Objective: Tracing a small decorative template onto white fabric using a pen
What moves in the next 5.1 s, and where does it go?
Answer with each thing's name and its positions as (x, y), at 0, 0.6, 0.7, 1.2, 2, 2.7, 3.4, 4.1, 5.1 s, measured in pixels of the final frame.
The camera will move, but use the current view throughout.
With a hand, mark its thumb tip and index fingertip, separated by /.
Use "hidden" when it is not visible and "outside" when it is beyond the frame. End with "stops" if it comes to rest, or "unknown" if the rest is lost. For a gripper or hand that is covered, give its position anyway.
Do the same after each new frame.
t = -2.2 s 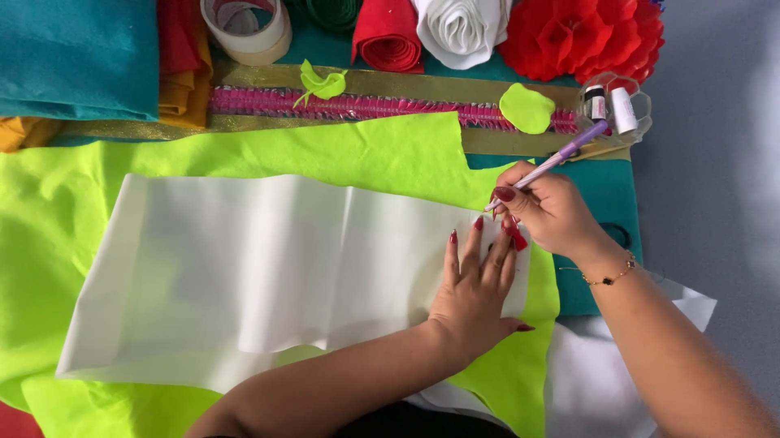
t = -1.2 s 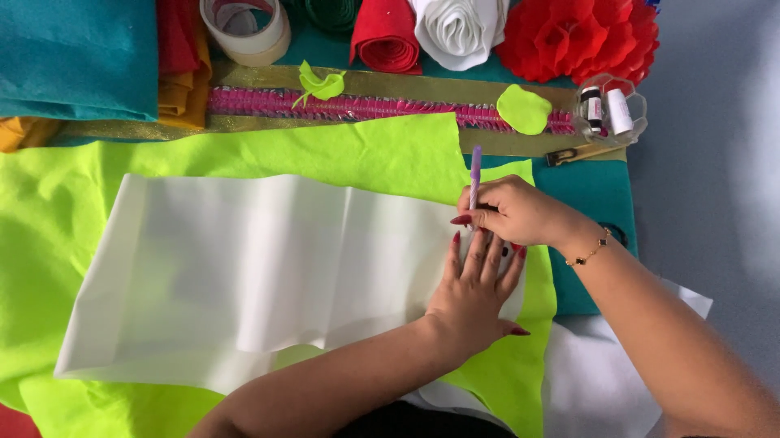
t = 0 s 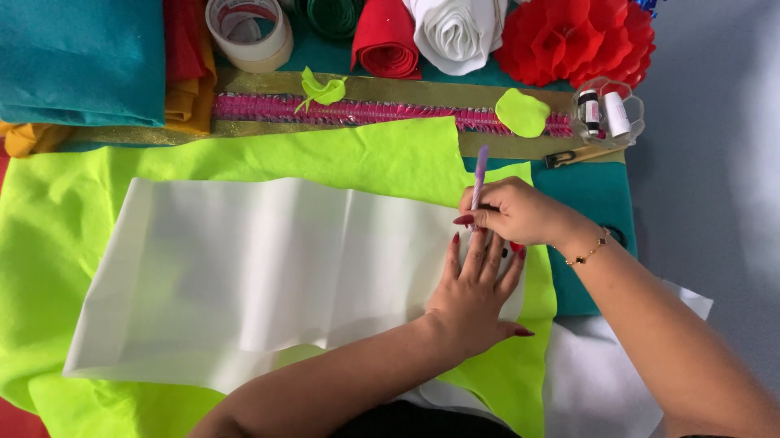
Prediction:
purple and white pen: (478, 191) (500, 183) (514, 175) (502, 189) (500, 174) (520, 171) (506, 180) (486, 185) (504, 170)
left hand: (530, 331)/(522, 255) (530, 329)/(524, 254) (532, 330)/(523, 254) (534, 329)/(523, 253) (535, 329)/(522, 253) (534, 333)/(523, 262) (529, 335)/(516, 277) (530, 330)/(521, 273) (532, 332)/(522, 273)
right hand: (463, 212)/(465, 223) (474, 205)/(470, 213) (479, 204)/(474, 212) (477, 210)/(472, 224) (475, 201)/(471, 211) (489, 201)/(486, 208) (476, 208)/(473, 219) (466, 207)/(471, 219) (476, 197)/(476, 206)

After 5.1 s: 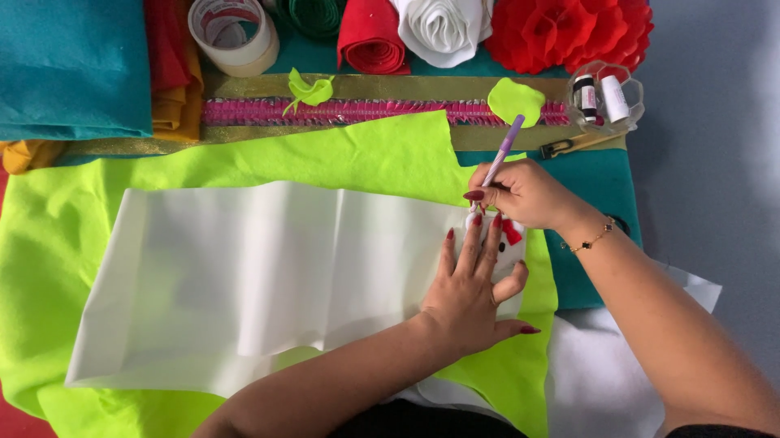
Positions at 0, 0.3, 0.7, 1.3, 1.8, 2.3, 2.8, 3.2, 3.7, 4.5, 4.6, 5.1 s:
purple and white pen: (497, 163) (499, 162) (498, 162) (502, 165) (504, 165) (511, 160) (498, 164) (504, 163) (522, 167) (525, 174) (528, 173) (541, 170)
left hand: (532, 329)/(520, 268) (532, 329)/(519, 265) (531, 325)/(517, 265) (530, 324)/(517, 267) (533, 321)/(515, 260) (533, 324)/(516, 262) (532, 325)/(517, 263) (533, 323)/(516, 262) (534, 323)/(517, 262) (532, 322)/(516, 258) (531, 321)/(517, 256) (524, 312)/(507, 240)
right hand: (469, 193)/(470, 202) (469, 193)/(470, 201) (470, 193)/(470, 201) (473, 194)/(472, 200) (476, 193)/(472, 200) (478, 189)/(478, 197) (469, 192)/(469, 201) (475, 191)/(476, 198) (488, 195)/(486, 203) (487, 198)/(486, 208) (490, 198)/(488, 208) (498, 185)/(493, 197)

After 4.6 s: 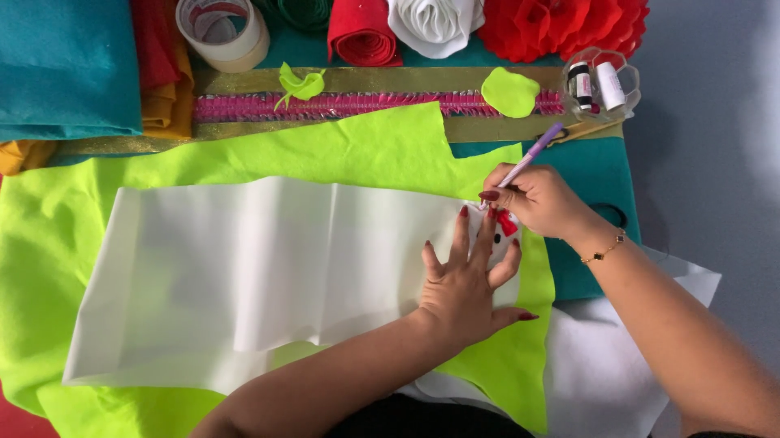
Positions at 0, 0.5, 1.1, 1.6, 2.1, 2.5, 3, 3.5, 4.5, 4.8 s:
purple and white pen: (522, 164) (535, 160) (527, 171) (528, 174) (531, 175) (530, 174) (540, 176) (553, 177) (525, 169) (533, 170)
left hand: (528, 313)/(512, 248) (521, 305)/(503, 232) (523, 310)/(502, 234) (525, 312)/(499, 236) stops
right hand: (484, 190)/(482, 200) (492, 177)/(487, 189) (483, 186)/(478, 193) (487, 191)/(481, 196) (488, 192)/(484, 198) (488, 191)/(485, 198) (495, 194)/(493, 201) (512, 190)/(506, 200) (485, 188)/(482, 195) (494, 188)/(490, 196)

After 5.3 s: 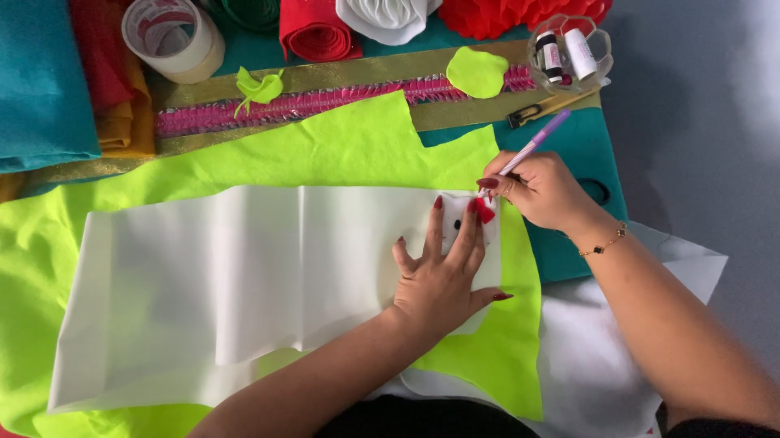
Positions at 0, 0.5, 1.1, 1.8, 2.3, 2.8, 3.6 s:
purple and white pen: (524, 152) (490, 154) (524, 155) (491, 153) (470, 150) (644, 104) (708, 249)
white cat-face template with red bow: (464, 223) (464, 223) (464, 223) (464, 223) (464, 223) (464, 223) (454, 239)
left hand: (503, 291)/(479, 227) (503, 292)/(479, 226) (503, 292)/(479, 227) (503, 290)/(479, 226) (502, 292)/(479, 226) (509, 295)/(477, 221) (465, 248)/(453, 232)
right hand: (485, 176)/(481, 185) (454, 175)/(452, 184) (485, 176)/(482, 186) (454, 178)/(452, 185) (438, 174)/(436, 180) (565, 112)/(551, 110) (714, 203)/(689, 189)

